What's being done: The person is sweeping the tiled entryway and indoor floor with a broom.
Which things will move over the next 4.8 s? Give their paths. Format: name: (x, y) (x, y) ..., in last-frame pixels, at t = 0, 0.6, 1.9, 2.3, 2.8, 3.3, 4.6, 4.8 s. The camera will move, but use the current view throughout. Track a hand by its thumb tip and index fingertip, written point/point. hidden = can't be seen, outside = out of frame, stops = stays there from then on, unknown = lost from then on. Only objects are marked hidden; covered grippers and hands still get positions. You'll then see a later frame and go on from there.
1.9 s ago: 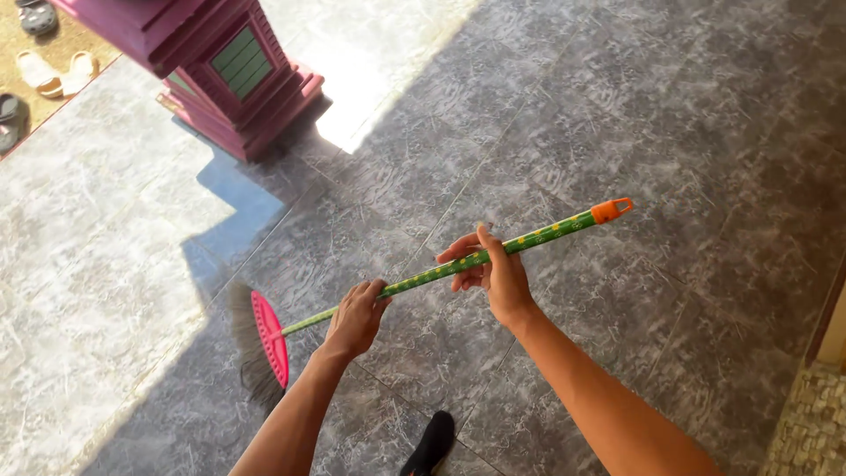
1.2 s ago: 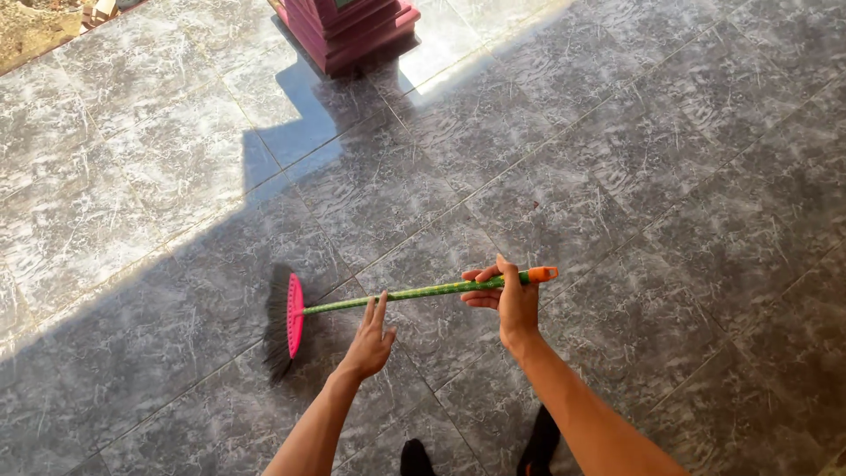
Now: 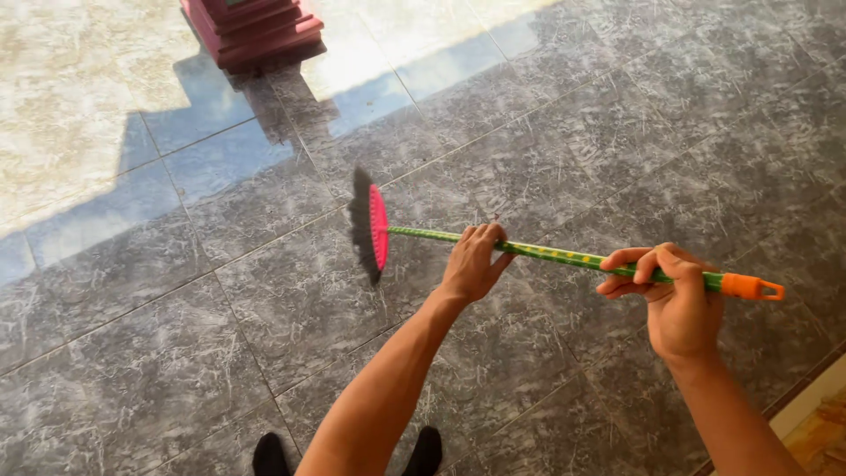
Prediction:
broom with green handle and pink head: (492, 243) (161, 331) (406, 147) (526, 79) (282, 143) (99, 217) (473, 7) (437, 3)
left hand: (514, 251)/(502, 242) (198, 333)/(192, 326) (436, 190)/(413, 146) (536, 101)/(523, 92) (319, 150)/(308, 145) (144, 237)/(123, 221) (496, 29)/(489, 21) (457, 15)/(447, 13)
right hand: (667, 252)/(644, 277) (261, 286)/(243, 296) (450, 112)/(441, 132) (628, 13)/(609, 44) (401, 88)/(381, 106) (172, 184)/(156, 193) outside outside

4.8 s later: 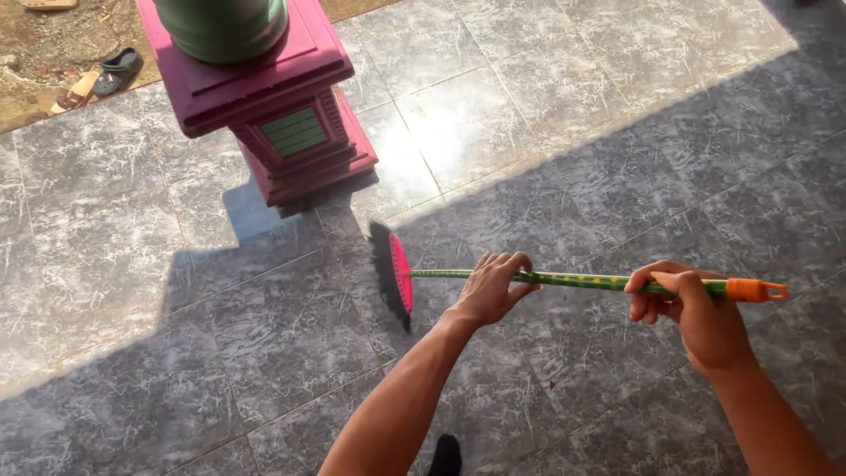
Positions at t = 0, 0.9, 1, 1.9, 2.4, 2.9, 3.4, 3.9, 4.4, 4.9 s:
broom with green handle and pink head: (518, 276) (165, 238) (169, 230) (407, 221) (599, 221) (439, 231) (572, 270) (815, 251) (826, 304) (657, 419)
left hand: (538, 281)/(525, 268) (200, 260)/(196, 248) (201, 251)/(197, 238) (429, 267)/(421, 216) (605, 241)/(601, 228) (449, 255)/(441, 244) (568, 322)/(562, 264) (820, 289)/(845, 280) outside (757, 320)/(751, 327)
right hand: (663, 273)/(632, 287) (243, 266)/(227, 270) (236, 262)/(221, 265) (469, 221)/(453, 226) (720, 246)/(682, 255) (532, 253)/(514, 256) (662, 294)/(642, 295) outside (774, 304)/(805, 322) (617, 418)/(613, 428)

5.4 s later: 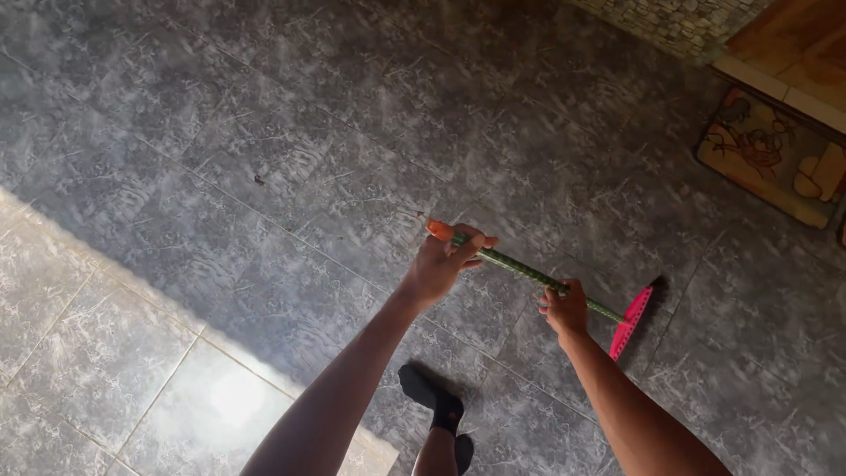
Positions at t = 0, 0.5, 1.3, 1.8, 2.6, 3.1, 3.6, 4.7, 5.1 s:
broom with green handle and pink head: (553, 284) (595, 382) (390, 306) (205, 215) (456, 432) (317, 379) (129, 233) (354, 211) (430, 246)
left hand: (478, 241)/(485, 243) (587, 355)/(583, 353) (351, 299)/(358, 299) (148, 258)/(155, 246) (395, 436)/(410, 432) (253, 382)/(264, 376) (28, 226)/(39, 218) (277, 188)/(290, 194) (371, 224)/(381, 226)
right hand: (547, 286)/(555, 286) (577, 368)/(591, 364) (397, 291)/(409, 301) (254, 221)/(256, 215) (459, 400)/(473, 405) (330, 356)/(345, 360) (162, 228)/(179, 232) (378, 209)/(396, 212) (439, 248)/(453, 252)

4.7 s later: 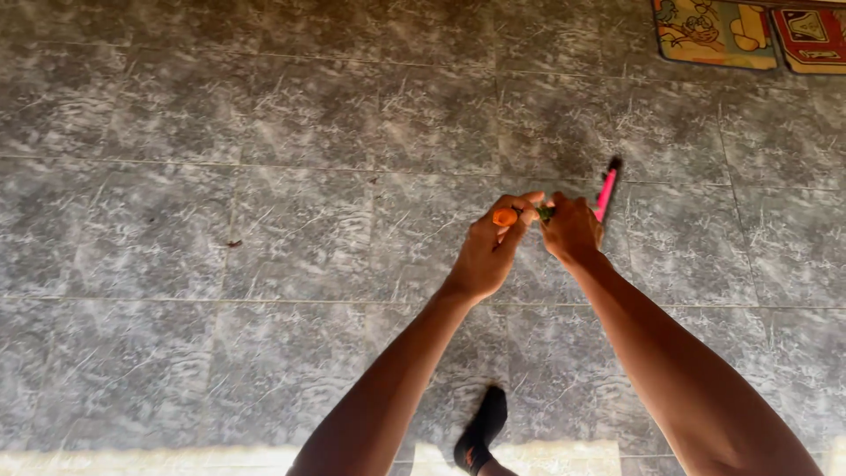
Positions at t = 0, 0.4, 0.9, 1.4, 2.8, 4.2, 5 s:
broom with green handle and pink head: (558, 212) (603, 216) (437, 180) (142, 122) (565, 137) (83, 26) (525, 174)
left hand: (528, 215)/(534, 216) (589, 212)/(590, 211) (414, 157)/(418, 161) (213, 141)/(192, 134) (523, 99)/(524, 110) outside (453, 137)/(457, 155)
right hand: (535, 210)/(549, 204) (576, 223)/(586, 221) (417, 186)/(426, 192) (223, 146)/(175, 148) (548, 161)/(559, 152) (113, 85)/(103, 63) (508, 196)/(518, 188)

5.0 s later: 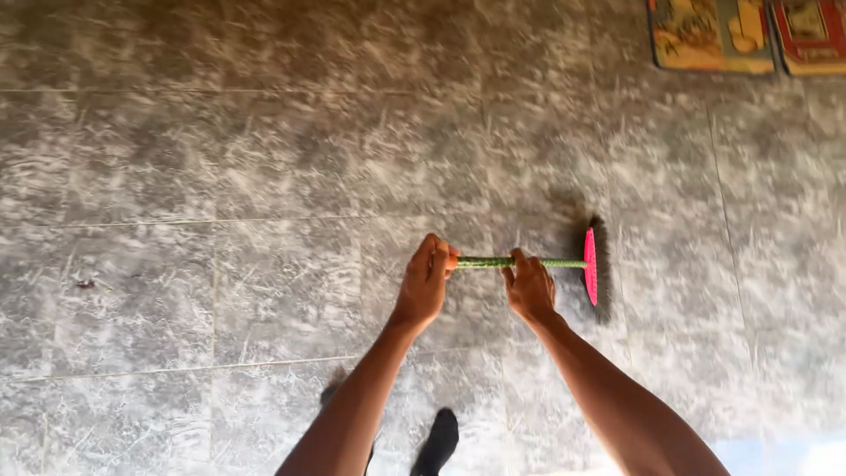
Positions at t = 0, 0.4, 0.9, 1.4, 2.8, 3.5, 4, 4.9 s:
broom with green handle and pink head: (521, 262) (478, 305) (162, 356) outside (526, 87) (534, 67) (341, 45) outside
left hand: (444, 245)/(450, 261) (433, 304)/(427, 317) (50, 399)/(57, 412) outside (458, 50)/(462, 69) (511, 11)/(519, 26) outside/(284, 6) outside
right hand: (503, 268)/(513, 257) (464, 305)/(474, 298) (190, 345)/(200, 333) outside (517, 114)/(524, 101) (518, 105)/(525, 99) (341, 88)/(354, 86) outside

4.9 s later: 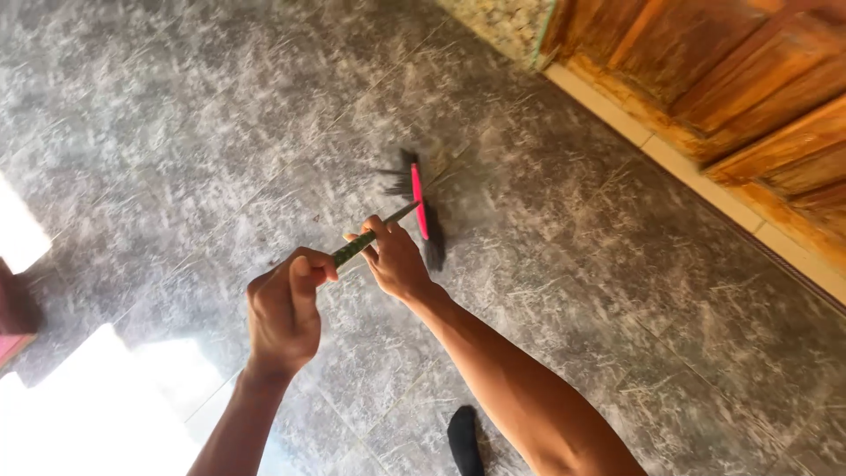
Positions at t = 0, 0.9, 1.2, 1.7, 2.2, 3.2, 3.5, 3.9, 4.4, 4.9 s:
broom with green handle and pink head: (378, 230) outside outside outside (615, 241) (758, 152) (758, 174) (588, 103) (400, 32) (319, 106)
left hand: (302, 255)/(327, 273) outside outside outside (659, 230)/(643, 237) (736, 101)/(737, 123) (766, 109)/(761, 131) (663, 28)/(650, 44) (371, 35)/(362, 36) (351, 106)/(294, 89)
right hand: (350, 240)/(366, 233) outside outside (814, 371)/(817, 366) (558, 260)/(559, 258) (694, 176)/(709, 163) (695, 199)/(709, 204) (567, 144)/(562, 149) (395, 12)/(402, 40) (324, 20)/(332, 55)

